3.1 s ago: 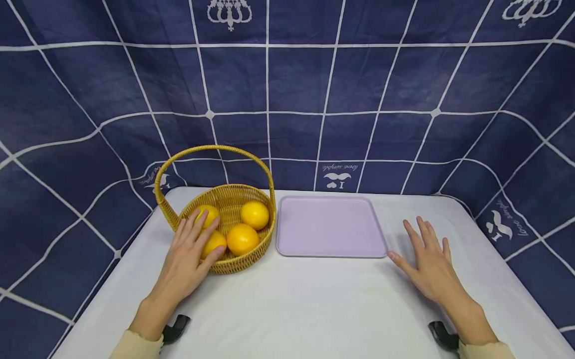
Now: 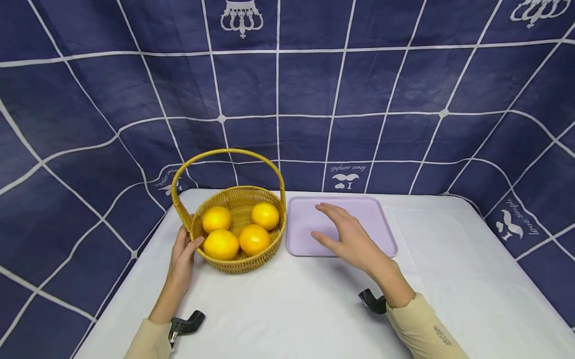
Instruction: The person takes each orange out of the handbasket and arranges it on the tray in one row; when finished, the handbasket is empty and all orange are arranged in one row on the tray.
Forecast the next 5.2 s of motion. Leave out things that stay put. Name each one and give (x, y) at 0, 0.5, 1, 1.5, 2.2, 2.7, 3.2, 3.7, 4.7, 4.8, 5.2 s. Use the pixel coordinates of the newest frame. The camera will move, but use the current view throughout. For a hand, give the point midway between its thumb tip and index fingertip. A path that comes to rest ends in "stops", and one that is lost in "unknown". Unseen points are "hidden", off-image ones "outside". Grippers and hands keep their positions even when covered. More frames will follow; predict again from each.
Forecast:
orange: (254, 239) (254, 239) (254, 239) (252, 240) (252, 239) (253, 230) (259, 215) (277, 200) (306, 202) (305, 204) (301, 213)
right hand: (312, 220) (274, 219) (249, 223) (241, 236) (241, 238) (243, 230) (249, 214) (269, 194) (302, 193) (301, 196) (297, 205)

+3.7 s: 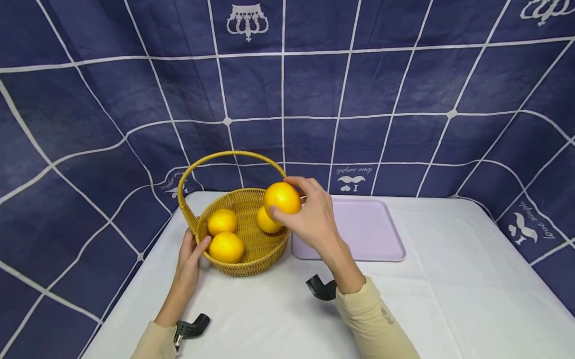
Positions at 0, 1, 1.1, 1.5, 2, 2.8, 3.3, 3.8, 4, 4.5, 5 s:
orange: (282, 201) (311, 204) (310, 206) (306, 216) stops
right hand: (274, 196) (307, 195) (307, 198) (303, 208) (306, 202) (296, 188) (278, 192) (257, 209) (250, 216) (238, 228) (226, 233)

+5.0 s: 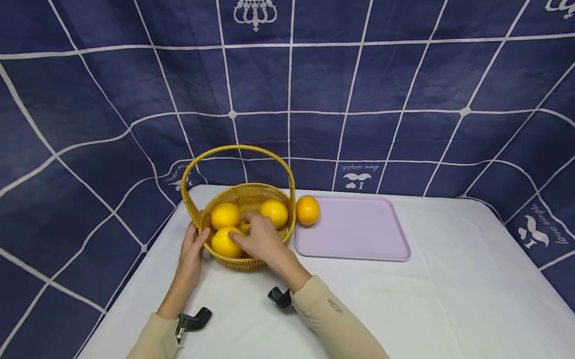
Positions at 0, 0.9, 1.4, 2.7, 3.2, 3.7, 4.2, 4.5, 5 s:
orange: (228, 242) (230, 239) (246, 230) (331, 199) (334, 210) (334, 207) stops
right hand: (229, 229) (225, 239) (239, 231) (331, 193) (335, 206) (337, 203) (333, 193) (315, 192) (289, 201)

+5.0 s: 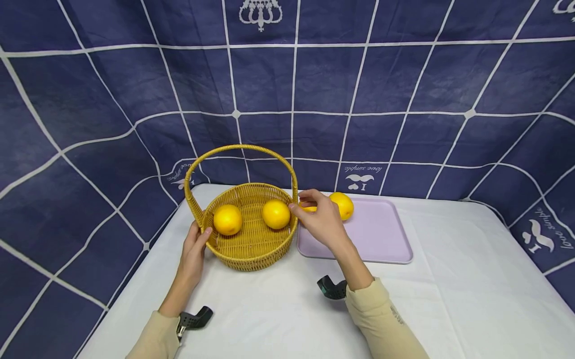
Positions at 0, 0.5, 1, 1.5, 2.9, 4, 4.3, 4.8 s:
orange: (276, 214) (276, 214) (275, 212) (267, 219) (286, 226) (350, 197) (365, 200) (368, 210)
right hand: (292, 202) (274, 212) (261, 208) (253, 214) (273, 221) (344, 188) (359, 190) (365, 201)

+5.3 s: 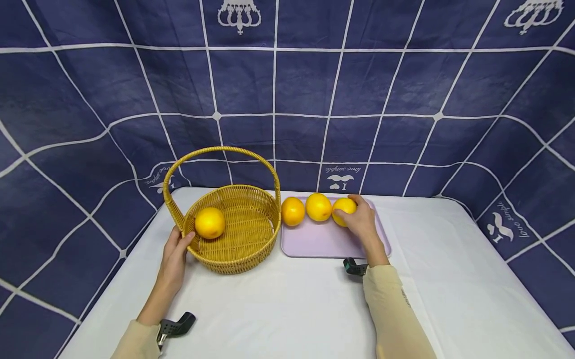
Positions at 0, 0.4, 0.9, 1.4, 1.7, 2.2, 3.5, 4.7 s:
right hand: (343, 203) (347, 200) (346, 193) (335, 189) (322, 190) (294, 204) (232, 224) (194, 220)

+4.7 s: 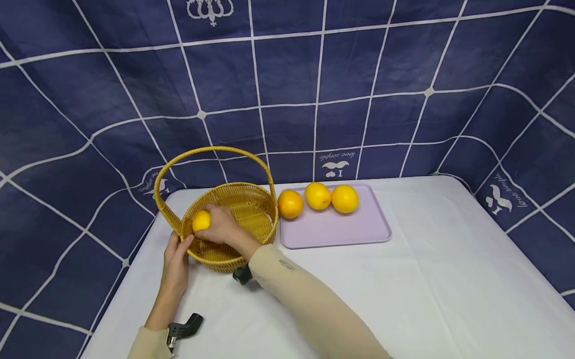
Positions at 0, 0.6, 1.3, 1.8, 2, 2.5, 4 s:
orange: (205, 222) (210, 228) (237, 230) (282, 217) (297, 206) (333, 187) (370, 197)
right hand: (192, 223) (197, 227) (223, 230) (274, 214) (290, 202) (327, 182) (368, 192)

